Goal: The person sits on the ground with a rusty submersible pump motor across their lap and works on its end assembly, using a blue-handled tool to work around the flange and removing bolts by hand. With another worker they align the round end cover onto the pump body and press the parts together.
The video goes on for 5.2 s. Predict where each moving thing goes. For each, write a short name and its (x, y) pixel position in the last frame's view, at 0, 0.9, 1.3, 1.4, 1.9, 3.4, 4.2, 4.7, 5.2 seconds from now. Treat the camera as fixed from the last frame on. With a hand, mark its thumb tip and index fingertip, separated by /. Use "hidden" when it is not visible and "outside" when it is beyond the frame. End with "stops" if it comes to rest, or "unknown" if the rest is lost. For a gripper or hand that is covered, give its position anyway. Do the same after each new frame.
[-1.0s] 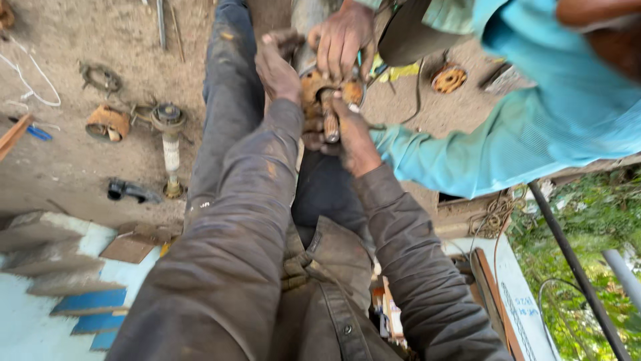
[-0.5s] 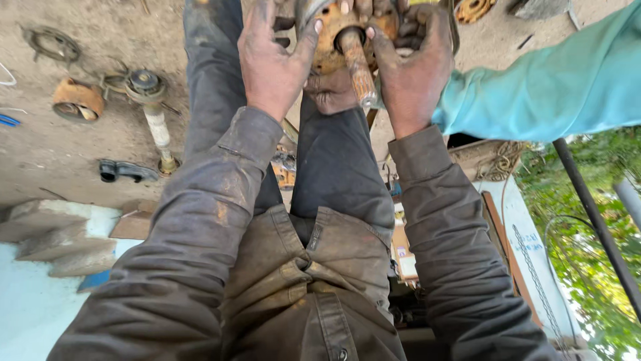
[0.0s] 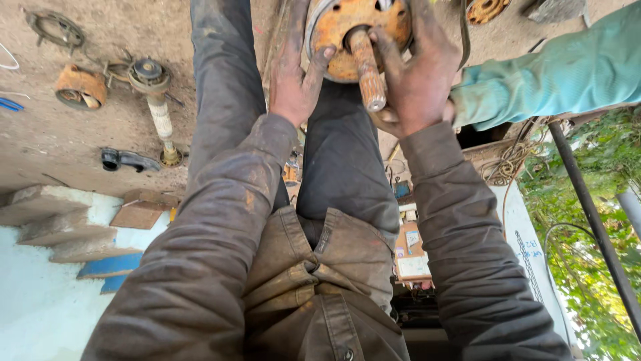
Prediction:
left hand: (332, 47)/(301, 1) (326, 35)/(305, 4) (328, 27)/(308, 2) (329, 27)/(309, 4) (326, 25)/outside outside outside outside outside
right hand: (373, 33)/outside (377, 36)/(398, 13) (379, 35)/(393, 22) (379, 37)/(391, 22) (444, 13)/outside (461, 9)/(438, 13) (371, 76)/(353, 86) (343, 45)/(337, 52) (345, 51)/(335, 65)

